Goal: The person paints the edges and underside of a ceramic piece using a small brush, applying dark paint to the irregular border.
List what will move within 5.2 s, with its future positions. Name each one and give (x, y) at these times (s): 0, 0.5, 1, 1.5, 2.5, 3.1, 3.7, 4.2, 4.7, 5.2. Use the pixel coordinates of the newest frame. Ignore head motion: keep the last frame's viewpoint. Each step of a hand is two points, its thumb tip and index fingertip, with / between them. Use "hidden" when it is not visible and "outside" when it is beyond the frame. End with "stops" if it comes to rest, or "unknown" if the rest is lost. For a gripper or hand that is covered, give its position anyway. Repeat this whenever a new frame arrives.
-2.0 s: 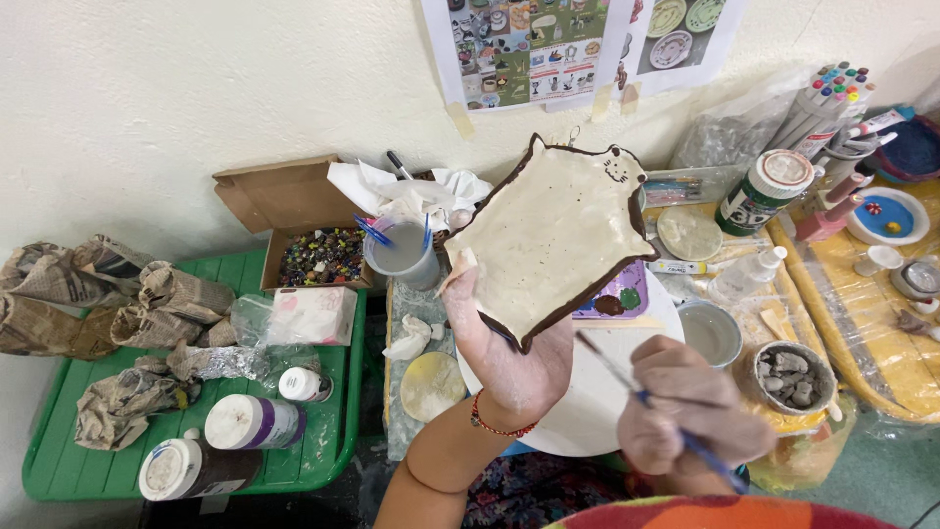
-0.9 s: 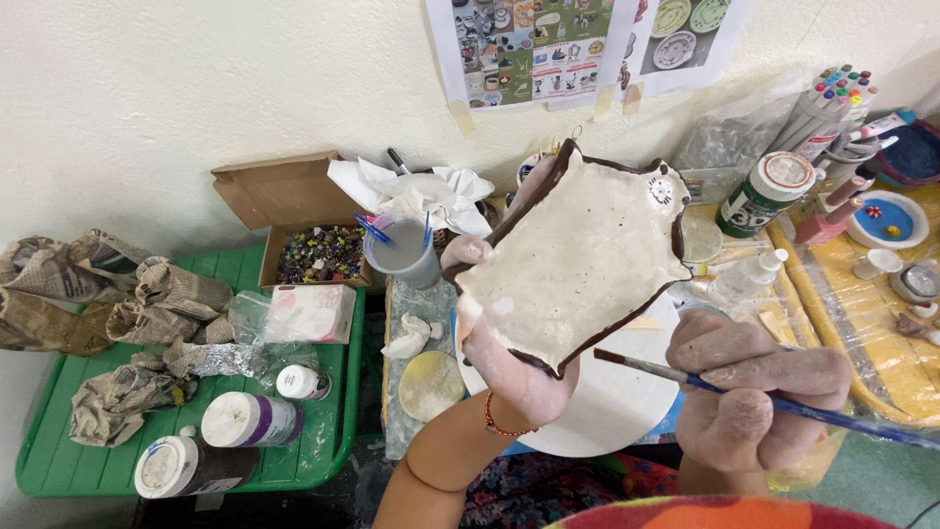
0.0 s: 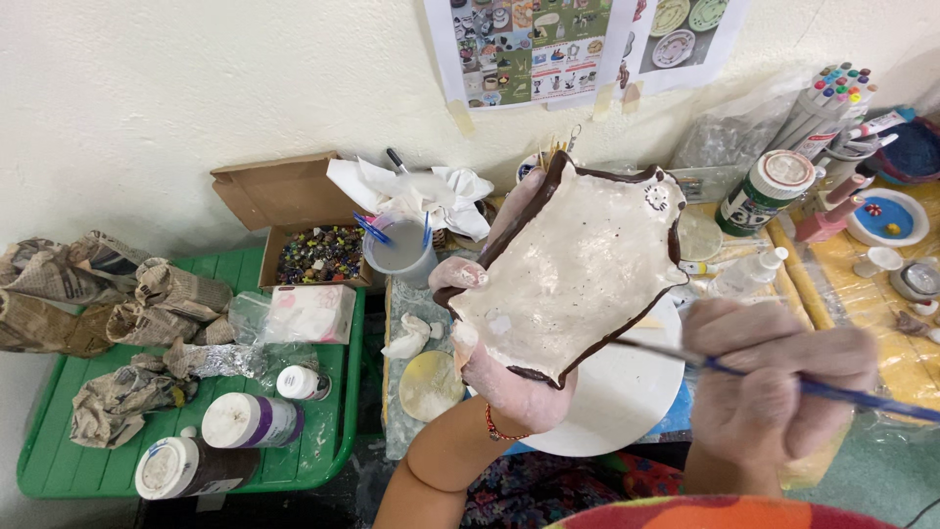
cream animal-shaped ceramic dish with brown border: (570, 272) (568, 271) (594, 259) (610, 247) (572, 250) (629, 231) (629, 241) (666, 232) (686, 243) (695, 253)
blue-handled paintbrush: (781, 379) (804, 349) (863, 357) (734, 381) (662, 370) (723, 371) (765, 385) (819, 378) (844, 394) (850, 400)
left hand: (454, 319)/(502, 216) (451, 333)/(483, 268) (421, 306)/(505, 229) (445, 292)/(535, 186) (461, 262)/(555, 196) (457, 356)/(468, 197) (498, 246)/(585, 198) (532, 233)/(603, 195) (571, 277)/(608, 209) (620, 300)/(612, 192)
right hand: (773, 374)/(782, 359) (832, 354)/(819, 341) (877, 382)/(816, 326) (656, 359)/(749, 340) (572, 356)/(653, 349) (666, 336)/(693, 338) (702, 336)/(702, 291) (771, 306)/(736, 253) (799, 315)/(760, 260) (811, 326)/(770, 271)

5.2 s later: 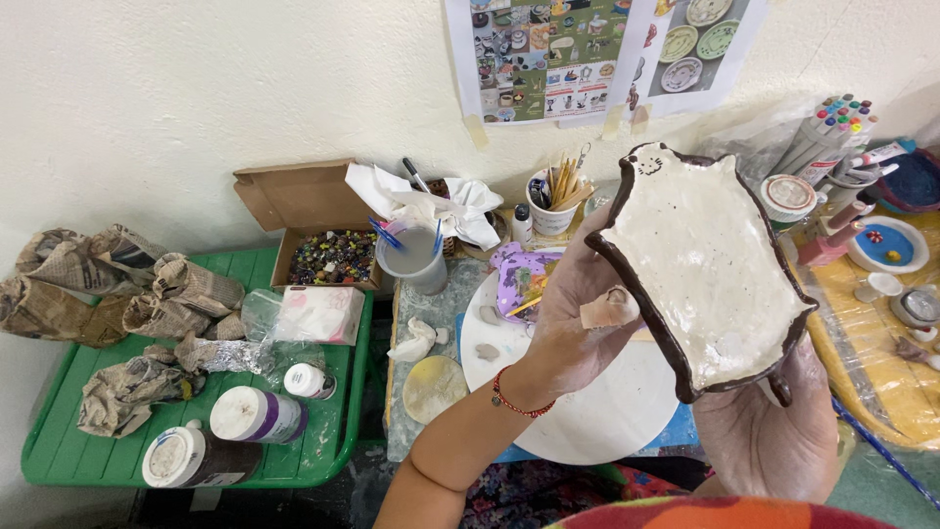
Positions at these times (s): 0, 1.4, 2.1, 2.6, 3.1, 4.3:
cream animal-shaped ceramic dish with brown border: (702, 269) (617, 297) (684, 241) (656, 205) (605, 174) (589, 192)
blue-handled paintbrush: (849, 416) (723, 414) (803, 404) (817, 400) (712, 302) (692, 311)
left hand: (631, 308)/(625, 209) (571, 254)/(637, 217) (586, 246)/(629, 217) (563, 227)/(607, 201) (525, 206)/(565, 185) (518, 221)/(560, 210)
right hand: (812, 343)/(773, 290) (699, 432)/(725, 427) (752, 357)/(775, 392) (862, 354)/(794, 333) (658, 309)/(669, 304) (661, 315)/(671, 313)

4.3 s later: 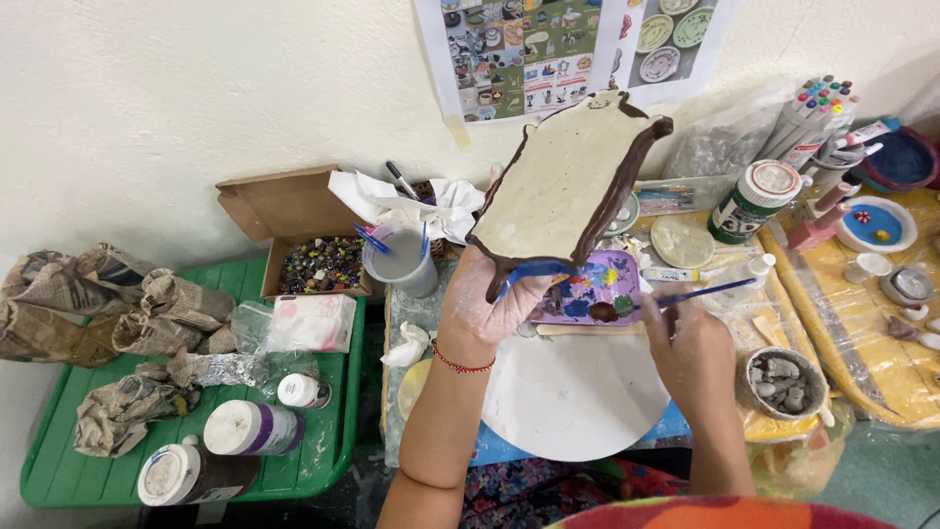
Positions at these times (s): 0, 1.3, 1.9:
cream animal-shaped ceramic dish with brown border: (566, 184) (590, 223) (587, 220)
blue-handled paintbrush: (679, 297) (705, 411) (736, 421)
left hand: (497, 217)/(538, 203) (518, 244)/(562, 243) (553, 308)/(544, 219)
right hand: (648, 303)/(658, 300) (691, 395)/(732, 377) (728, 416)/(744, 382)

